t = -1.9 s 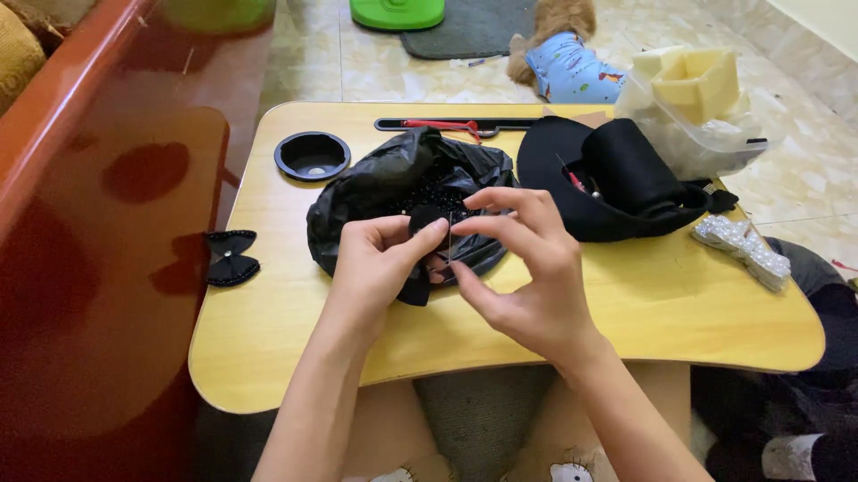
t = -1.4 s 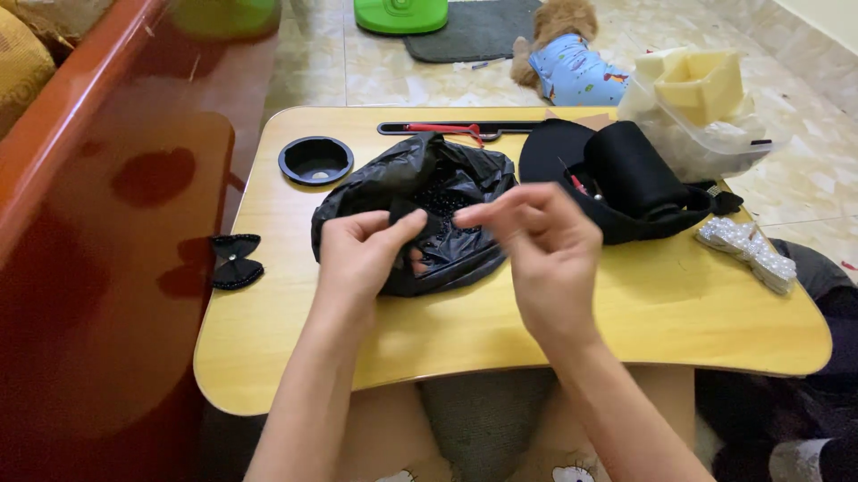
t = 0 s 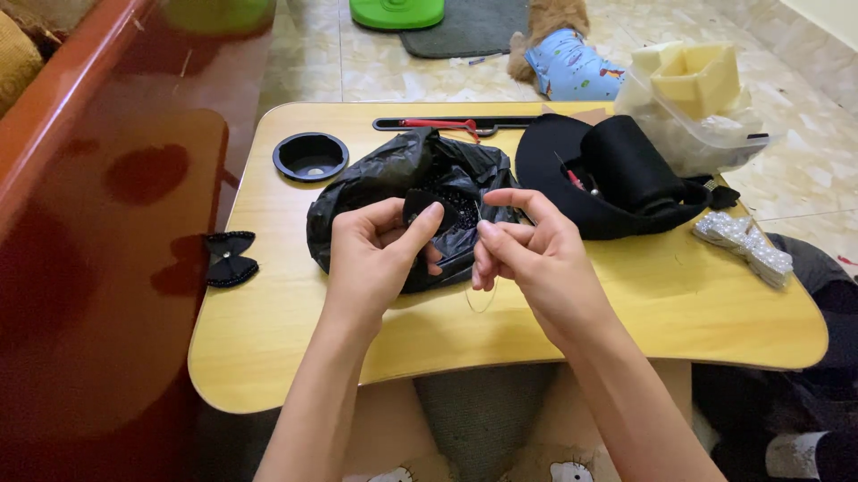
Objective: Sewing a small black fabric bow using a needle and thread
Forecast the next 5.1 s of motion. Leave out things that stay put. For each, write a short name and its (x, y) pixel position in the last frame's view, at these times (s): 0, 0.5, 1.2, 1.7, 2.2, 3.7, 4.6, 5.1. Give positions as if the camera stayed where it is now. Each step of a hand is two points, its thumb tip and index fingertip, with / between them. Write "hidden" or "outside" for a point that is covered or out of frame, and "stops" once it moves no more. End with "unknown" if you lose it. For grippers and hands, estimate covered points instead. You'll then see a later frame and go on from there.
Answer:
small black fabric bow: (420, 230) (409, 238) (425, 231) (345, 250) (300, 284) (405, 263) (421, 260) (422, 259)
sewing needle with thread: (479, 214) (485, 214) (472, 214) (639, 167) (713, 171) (443, 245) (437, 233) (440, 226)
left hand: (435, 208)/(435, 218) (426, 211)/(428, 220) (444, 227)/(444, 229) (366, 237)/(365, 246) (332, 268)/(323, 294) (429, 248)/(426, 253) (438, 259)/(439, 259) (436, 256)/(437, 258)
right hand: (488, 227)/(484, 198) (500, 228)/(483, 183) (488, 213)/(470, 212) (660, 165)/(641, 167) (711, 168)/(702, 169) (454, 247)/(449, 242) (442, 234)/(443, 238) (444, 212)/(441, 227)

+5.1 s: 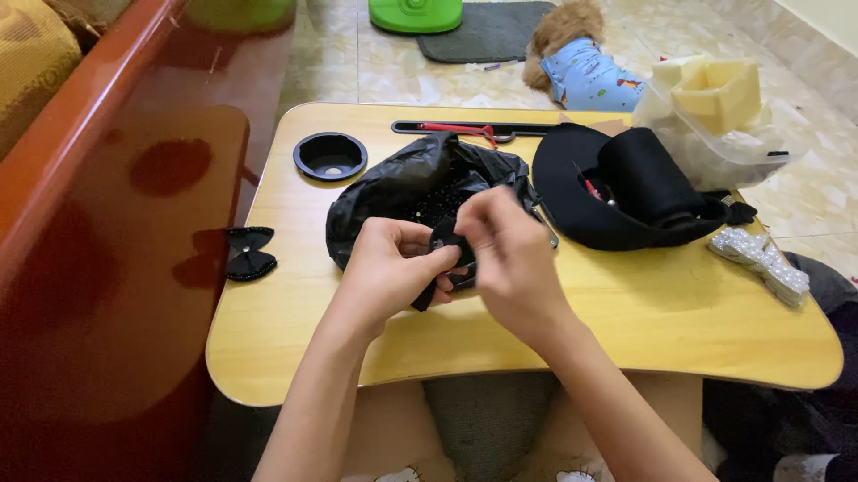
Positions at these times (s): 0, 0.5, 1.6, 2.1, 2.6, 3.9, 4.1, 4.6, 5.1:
small black fabric bow: (438, 260) (390, 231) (433, 235) (440, 236) (426, 240) (456, 273) (460, 272) (461, 268) (483, 312)
sewing needle with thread: (459, 228) (573, 164) (473, 225) (487, 218) (643, 179) (591, 218) (496, 254) (503, 252) (496, 262)
left hand: (452, 257)/(453, 260) (401, 220)/(403, 224) (445, 238)/(448, 237) (453, 243)/(458, 240) (434, 249)/(439, 245) (470, 280)/(472, 266) (471, 280)/(474, 261) (478, 269)/(488, 225) (483, 283)/(483, 264)
right hand: (463, 215)/(460, 229) (574, 180)/(577, 191) (479, 231)/(476, 220) (500, 216)/(488, 211) (646, 181)/(638, 180) (609, 231)/(589, 224) (507, 270)/(495, 252) (512, 257)/(504, 257) (500, 266)/(496, 268)

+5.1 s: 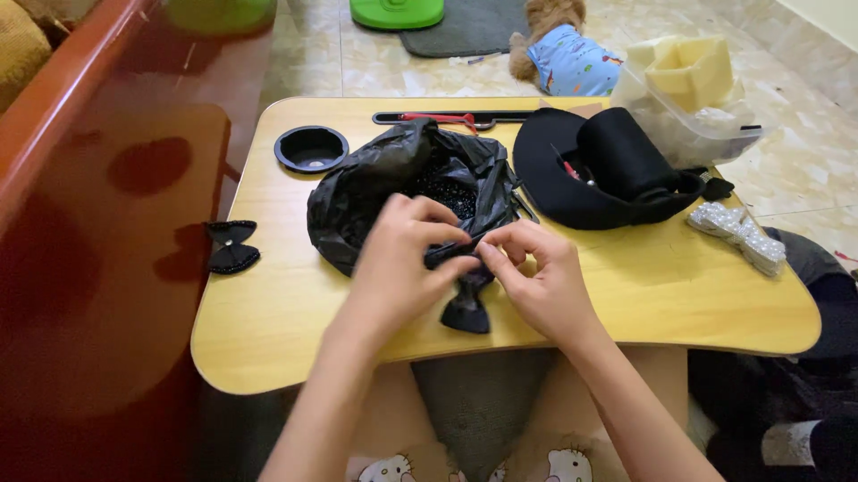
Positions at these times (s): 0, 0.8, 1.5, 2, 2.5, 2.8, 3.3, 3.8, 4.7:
small black fabric bow: (466, 295) (489, 292) (487, 285) (484, 286) (479, 286) (477, 289) (472, 324) (451, 443) (482, 470)
black-handled thread snips: (523, 205) (523, 205) (523, 205) (523, 205) (548, 216) (568, 225) (610, 244) (553, 394) (537, 476)
left hand: (466, 266)/(465, 247) (491, 247)/(495, 249) (493, 255)/(488, 239) (494, 246)/(488, 237) (503, 255)/(499, 247) (503, 258)/(499, 251) (500, 258)/(494, 278) (467, 344)/(488, 365) (502, 367)/(516, 377)
right hand: (482, 249)/(478, 251) (484, 237)/(508, 255) (491, 245)/(504, 262) (548, 215)/(538, 223) (529, 223)/(541, 214) (559, 208)/(583, 192) (594, 242)/(607, 237) (568, 376)/(523, 354) (519, 407)/(558, 458)

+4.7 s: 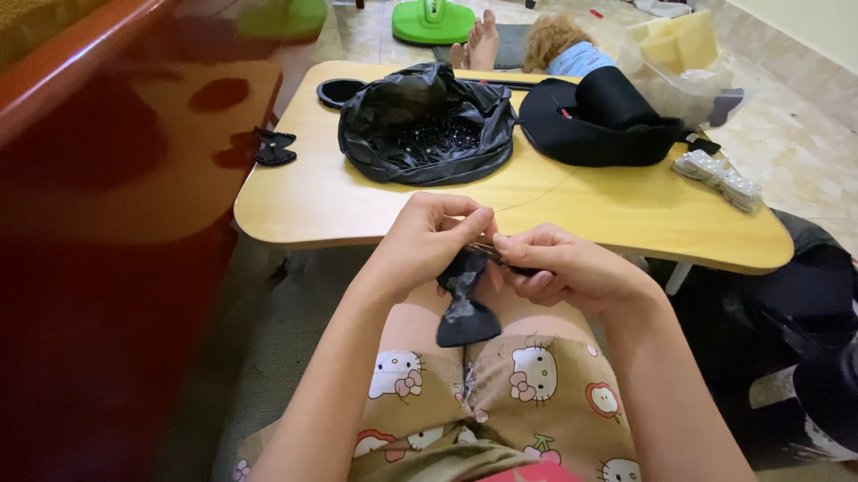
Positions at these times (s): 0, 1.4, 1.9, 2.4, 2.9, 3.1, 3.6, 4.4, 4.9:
small black fabric bow: (464, 300) (432, 265) (432, 247) (421, 244) (386, 210) (388, 201) hidden hidden (385, 190)
sewing needle with thread: hidden hidden hidden hidden (639, 139) (666, 139) (632, 156) (565, 165) (501, 194)
black-handled thread snips: (501, 257) hidden (559, 171) stops
left hand: (485, 211)/(497, 225) (437, 186)/(452, 201) (435, 169)/(449, 184) (432, 166)/(445, 182) (420, 138)/(424, 155) (417, 133)/(413, 148) (389, 154)/(406, 166) (397, 174)/(397, 163) (459, 213)/(456, 185)
right hand: (495, 235)/(524, 275) (564, 189)/(564, 202) (476, 252)/(458, 196) (464, 250)/(456, 185) (636, 124)/(613, 124) (661, 129)/(632, 128) (639, 153)/(602, 157) (571, 169)/(559, 179) (500, 195)/(497, 191)

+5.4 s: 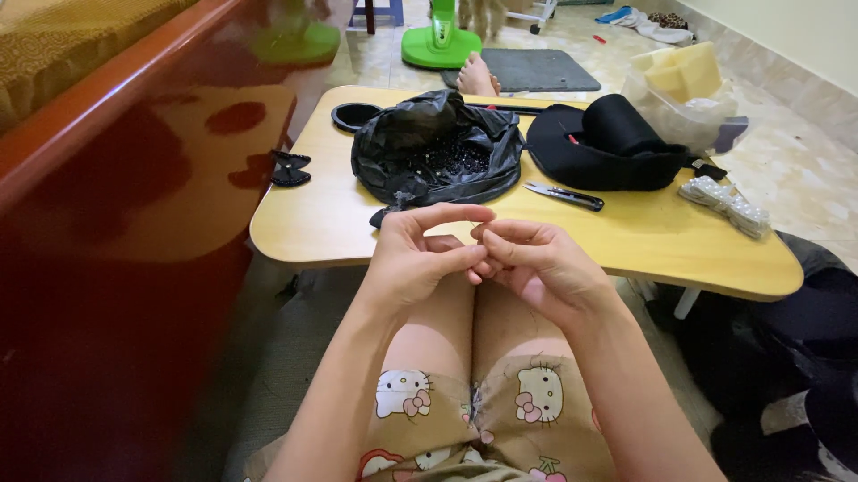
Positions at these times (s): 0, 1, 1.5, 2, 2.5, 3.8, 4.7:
sewing needle with thread: (480, 230) (484, 225) (477, 234) (493, 228) (499, 214) (499, 217) (591, 170)
left hand: (485, 252)/(484, 211) (473, 229)/(476, 234) (456, 223)/(460, 223) (483, 242)/(490, 233) (480, 246)/(492, 240) (484, 246)/(500, 245) (500, 250)/(507, 246)
right hand: (487, 232)/(476, 228) (490, 230)/(494, 225) (488, 237)/(485, 238) (501, 228)/(496, 228) (502, 218)/(505, 213) (500, 220)/(503, 220) (591, 182)/(584, 181)

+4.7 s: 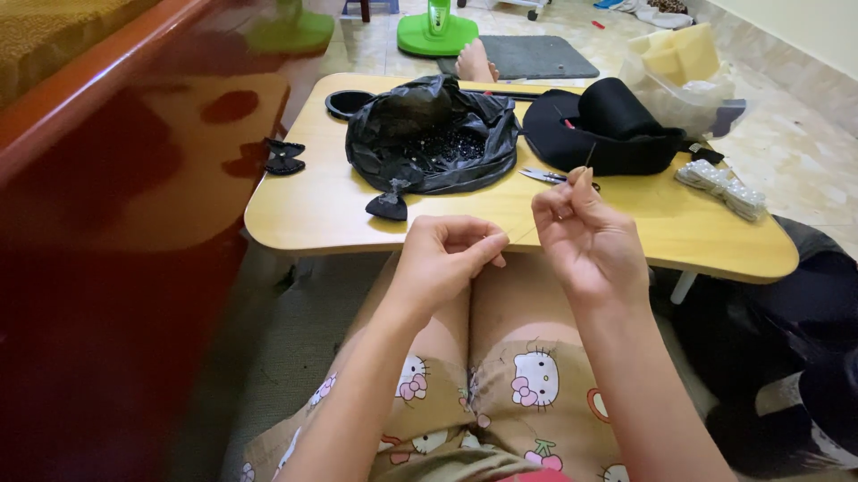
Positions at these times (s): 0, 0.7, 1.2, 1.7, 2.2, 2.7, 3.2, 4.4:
sewing needle with thread: (590, 157) (501, 199) (507, 202) (482, 197) (505, 196) (697, 148) (678, 164) (476, 223)
left hand: (498, 239)/(505, 235) (505, 215)/(495, 196) (510, 211)/(497, 196) (481, 204)/(480, 201) (491, 245)/(488, 247) (395, 285)/(402, 291) (375, 258)/(376, 260) (467, 231)/(468, 230)
right hand: (590, 168)/(582, 168) (509, 202)/(503, 206) (504, 204)/(497, 216) (483, 200)/(480, 199) (509, 186)/(508, 201) (679, 158)/(692, 178) (671, 169)/(668, 182) (473, 231)/(476, 224)

